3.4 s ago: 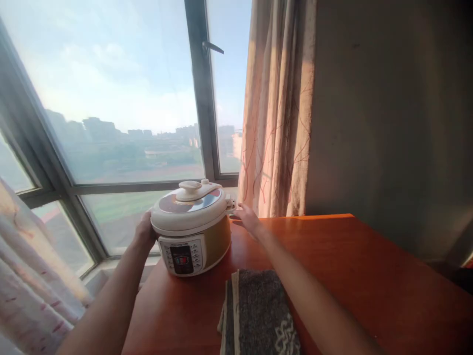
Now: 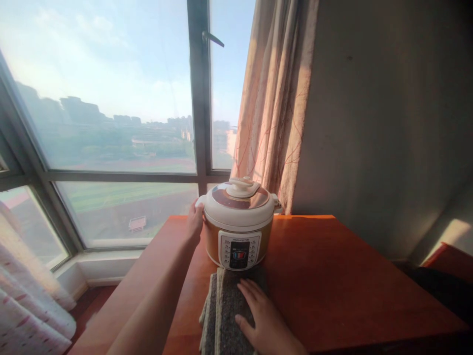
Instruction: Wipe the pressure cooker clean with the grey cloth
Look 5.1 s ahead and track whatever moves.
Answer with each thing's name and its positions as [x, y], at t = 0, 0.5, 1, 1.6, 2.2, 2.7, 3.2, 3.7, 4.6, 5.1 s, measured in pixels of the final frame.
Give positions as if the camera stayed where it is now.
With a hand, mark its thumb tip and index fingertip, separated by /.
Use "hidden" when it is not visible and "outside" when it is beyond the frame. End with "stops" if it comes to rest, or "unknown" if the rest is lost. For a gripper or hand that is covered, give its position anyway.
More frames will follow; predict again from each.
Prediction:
grey patterned cloth: [233, 311] [236, 309] [265, 283] [287, 234] [282, 269] [259, 281] [276, 278] [301, 196] [258, 187] [258, 189]
right hand: [239, 321]/[236, 287] [239, 334]/[223, 322] [291, 267]/[273, 272] [314, 231]/[305, 221] [303, 261]/[294, 252] unknown

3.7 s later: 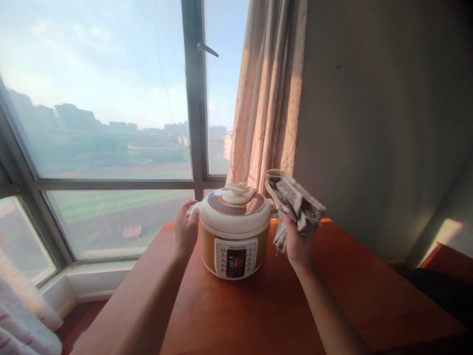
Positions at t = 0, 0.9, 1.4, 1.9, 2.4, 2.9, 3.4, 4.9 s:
white and gold pressure cooker: [234, 233] [235, 232] [234, 233] [233, 238] [235, 248] [239, 246] [237, 246] [232, 246]
grey patterned cloth: [293, 203] [255, 193] [255, 196] [257, 207] [263, 217] [264, 198] [261, 205] [241, 245]
left hand: [198, 209]/[198, 204] [200, 207]/[199, 201] [200, 209]/[200, 202] [199, 212]/[200, 203] [200, 216]/[200, 207] [200, 217]/[202, 213] stops
right hand: [284, 214]/[289, 199] [257, 199]/[252, 193] [252, 206]/[247, 191] [254, 221]/[245, 202] [263, 238]/[251, 212] [261, 202]/[256, 194] [261, 215]/[260, 200] [240, 272]/[226, 238]

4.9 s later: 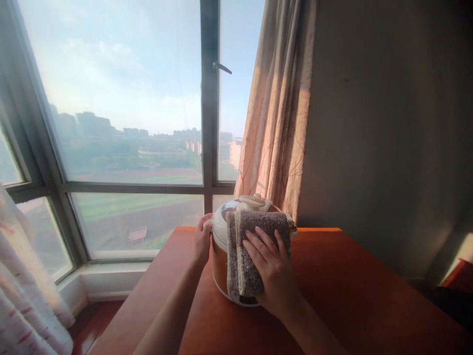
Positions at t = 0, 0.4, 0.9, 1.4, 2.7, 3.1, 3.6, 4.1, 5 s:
grey patterned cloth: [255, 249] [274, 223] [271, 204] [274, 213] [247, 241] [277, 217] [272, 199] [270, 198] [262, 202]
left hand: [212, 222]/[214, 218] [213, 221]/[215, 218] [211, 221]/[213, 217] [212, 221]/[212, 217] [213, 221]/[215, 220] [222, 214]/[225, 210] [220, 213]/[225, 209] [215, 215]/[222, 208] [213, 215]/[221, 209]
right hand: [254, 276]/[241, 243] [277, 238]/[271, 216] [271, 211]/[266, 206] [277, 221]/[271, 206] [237, 268]/[226, 239] [279, 231]/[271, 212] [267, 200]/[265, 198] [272, 201]/[268, 199] [256, 198]/[252, 190]

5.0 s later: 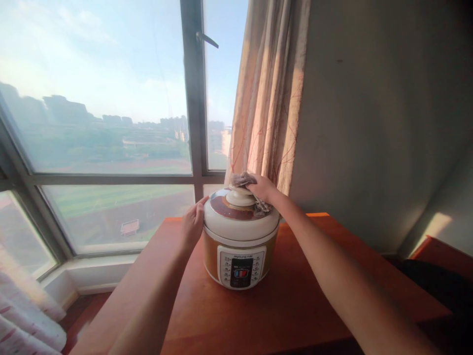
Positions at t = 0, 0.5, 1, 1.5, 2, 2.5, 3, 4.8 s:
grey patterned cloth: [251, 189] [261, 187] [235, 177] [235, 180] [248, 182] [265, 202] [269, 211] [269, 195]
right hand: [245, 186]/[241, 178] [260, 192]/[256, 186] [233, 178]/[235, 177] [235, 183]/[234, 185] [247, 182]/[246, 185] [270, 216]/[260, 197] [272, 227]/[260, 202] [259, 190]/[255, 188]

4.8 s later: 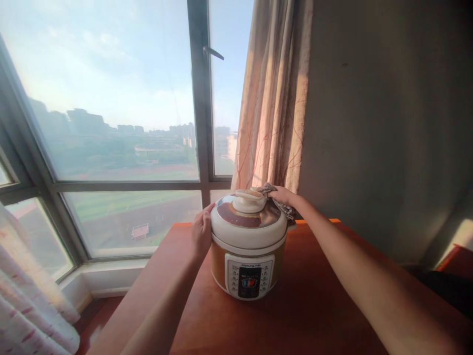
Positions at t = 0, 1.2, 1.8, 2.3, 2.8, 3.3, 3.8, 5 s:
grey patterned cloth: [277, 200] [255, 242] [223, 206] [171, 215] [233, 209] [247, 226] [243, 225] [225, 210]
left hand: [206, 212]/[215, 205] [208, 212]/[216, 205] [195, 230]/[204, 224] [192, 217]/[189, 208] [230, 227]/[237, 208] [260, 268]/[272, 230] [243, 259]/[255, 226] [222, 222]/[233, 207]
right hand: [267, 196]/[262, 194] [250, 274]/[240, 236] [197, 209]/[195, 206] [195, 246]/[178, 216] [270, 189]/[265, 186] [269, 189]/[264, 191] [269, 189]/[264, 193] [267, 191]/[264, 188]

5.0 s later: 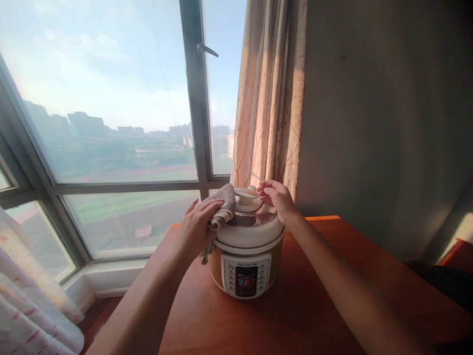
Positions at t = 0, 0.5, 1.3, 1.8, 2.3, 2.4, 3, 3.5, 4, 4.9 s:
grey patterned cloth: [220, 210] [214, 201] [221, 209] [247, 219] [242, 224] [233, 224] [242, 218] [222, 204] [221, 204] [218, 203]
left hand: [216, 223]/[228, 207] [225, 204]/[227, 198] [229, 224]/[235, 209] [258, 252]/[280, 228] [232, 252]/[248, 223] [229, 250]/[241, 222] [248, 237]/[259, 208] [219, 210]/[228, 194] unknown
right hand: [262, 190]/[259, 187] [259, 193]/[256, 192] [263, 200]/[256, 194] [270, 191]/[264, 190] [266, 192]/[263, 193] [266, 190]/[262, 193] [260, 199]/[257, 194] [263, 199]/[260, 194] [265, 195]/[262, 194] [247, 195]/[247, 190]

